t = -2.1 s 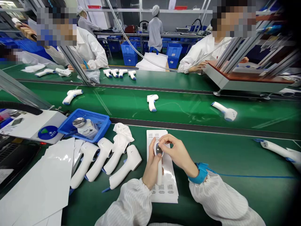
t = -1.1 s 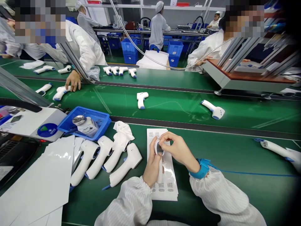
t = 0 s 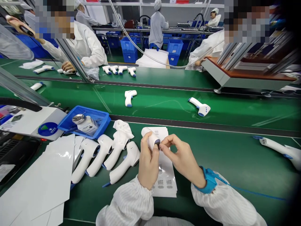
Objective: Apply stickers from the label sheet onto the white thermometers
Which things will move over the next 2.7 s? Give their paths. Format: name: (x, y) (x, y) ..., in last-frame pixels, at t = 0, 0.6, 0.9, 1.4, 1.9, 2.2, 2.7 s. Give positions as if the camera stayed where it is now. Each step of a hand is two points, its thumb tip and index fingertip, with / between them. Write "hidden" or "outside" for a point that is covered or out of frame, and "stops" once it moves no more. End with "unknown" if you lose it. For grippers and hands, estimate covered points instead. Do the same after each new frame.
white infrared thermometer: (151, 141) (157, 161) (156, 157) (157, 98) stops
white infrared thermometer: (200, 107) (200, 107) (200, 107) (200, 107) (166, 136) (155, 155) (153, 148)
left hand: (154, 143)/(151, 133) (164, 157)/(154, 133) (164, 163)/(150, 131) (162, 153)/(160, 140) (154, 138)/(153, 132) (160, 148)/(147, 135) (157, 142)/(147, 132)
right hand: (161, 146)/(162, 147) (158, 139)/(160, 140) (153, 150)/(152, 135) (163, 106)/(168, 100) (173, 131)/(170, 120) (162, 131)/(160, 129) (156, 129)/(155, 131)

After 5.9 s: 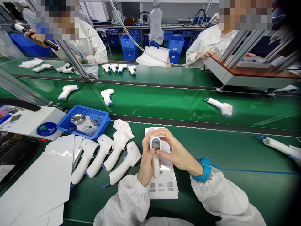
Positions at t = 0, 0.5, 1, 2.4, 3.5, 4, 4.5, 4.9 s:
white infrared thermometer: (155, 155) (156, 156) (126, 97) stops
white infrared thermometer: (220, 107) (220, 107) (220, 107) (151, 167) (154, 160) (155, 159) (155, 162) (155, 162)
left hand: (153, 146)/(150, 133) (155, 146)/(150, 132) (161, 146)/(159, 137) (160, 158)/(147, 140) (163, 153)/(151, 136) (159, 158)/(152, 136) (156, 152)/(151, 138) (156, 153)/(152, 137)
right hand: (157, 149)/(154, 136) (160, 142)/(155, 136) (165, 106)/(169, 98) (166, 162)/(164, 159) (156, 145)/(157, 147) stops

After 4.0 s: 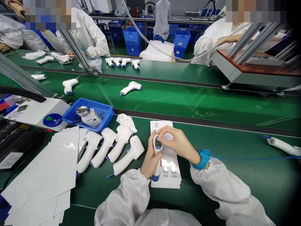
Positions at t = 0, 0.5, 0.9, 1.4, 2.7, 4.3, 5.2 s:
white infrared thermometer: (158, 153) (157, 156) (157, 156) (157, 156) (162, 154) (135, 93) (135, 93)
white infrared thermometer: hidden hidden hidden (262, 105) (262, 105) (189, 104) (157, 156)
left hand: (162, 152)/(155, 130) (159, 146)/(154, 132) (159, 147)/(155, 132) (156, 141)/(157, 133) (167, 159)/(160, 133) (160, 141)/(159, 138) (165, 151)/(153, 135)
right hand: (159, 138)/(160, 139) (159, 138)/(160, 140) (160, 138)/(160, 139) (159, 138)/(160, 140) (161, 137)/(161, 138) (192, 96)/(194, 96) (168, 155)/(164, 146)

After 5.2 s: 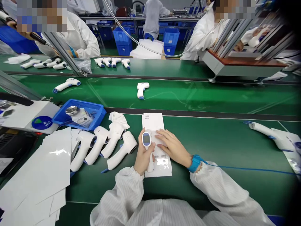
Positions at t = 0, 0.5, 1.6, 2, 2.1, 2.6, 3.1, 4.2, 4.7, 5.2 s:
white infrared thermometer: (148, 147) (150, 141) (150, 140) (150, 139) (150, 139) (150, 139) (150, 139) (148, 136) (146, 129) (139, 124)
left hand: (155, 142)/(144, 129) (157, 135)/(146, 123) (156, 140)/(149, 123) (157, 139)/(149, 123) (156, 138)/(149, 123) (154, 137)/(148, 124) (152, 135)/(149, 124) (154, 136)/(148, 121) (156, 144)/(146, 121) (146, 132)/(134, 116)
right hand: (159, 146)/(155, 139) (165, 152)/(163, 155) (152, 128)/(154, 130) (151, 127)/(153, 129) (151, 127)/(153, 129) (152, 128)/(152, 129) (152, 128)/(152, 129) (151, 129)/(154, 121) (148, 136)/(150, 124) (146, 144)/(144, 134)

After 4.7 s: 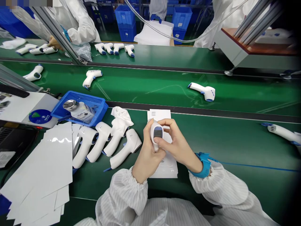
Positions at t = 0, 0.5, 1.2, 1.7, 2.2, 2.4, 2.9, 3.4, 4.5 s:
white infrared thermometer: (157, 137) (147, 129) (145, 77) stops
white infrared thermometer: (204, 91) (204, 91) (185, 91) (141, 154) (151, 155) (150, 155) (155, 147) (157, 148) (157, 151)
white label sheet: (167, 160) (167, 160) (167, 160) (167, 160) (167, 160) (167, 160) (169, 155) (174, 135) (174, 135)
left hand: (163, 147)/(153, 120) (152, 133)/(139, 113) (147, 129)/(144, 120) (152, 145)/(139, 127) (158, 148)/(147, 131) (159, 147)/(147, 130) (163, 146)/(152, 128) (163, 152)/(155, 128) (158, 146)/(155, 129)
right hand: (155, 138)/(157, 125) (152, 147)/(149, 135) (190, 96)/(194, 89) (164, 154)/(161, 154) (162, 153)/(161, 155) (163, 164)/(163, 167) (163, 157)/(168, 159) (161, 139)/(161, 140) (160, 137)/(161, 139)

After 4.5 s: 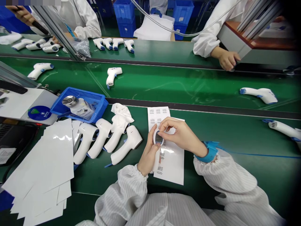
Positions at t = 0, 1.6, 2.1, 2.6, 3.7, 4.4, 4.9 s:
white infrared thermometer: (112, 75) (112, 75) (88, 38) outside hidden (120, 70) (156, 61)
white infrared thermometer: (158, 147) (156, 74) (152, 66) (164, 68) hidden (127, 18) (127, 18)
left hand: (158, 142)/(155, 125) (96, 74)/(94, 69) unknown
right hand: (161, 133)/(161, 134) (158, 85)/(159, 82) (154, 79)/(152, 80) (164, 79)/(166, 74) (169, 43)/(153, 20) (120, 108)/(123, 90) (170, 83)/(175, 77)

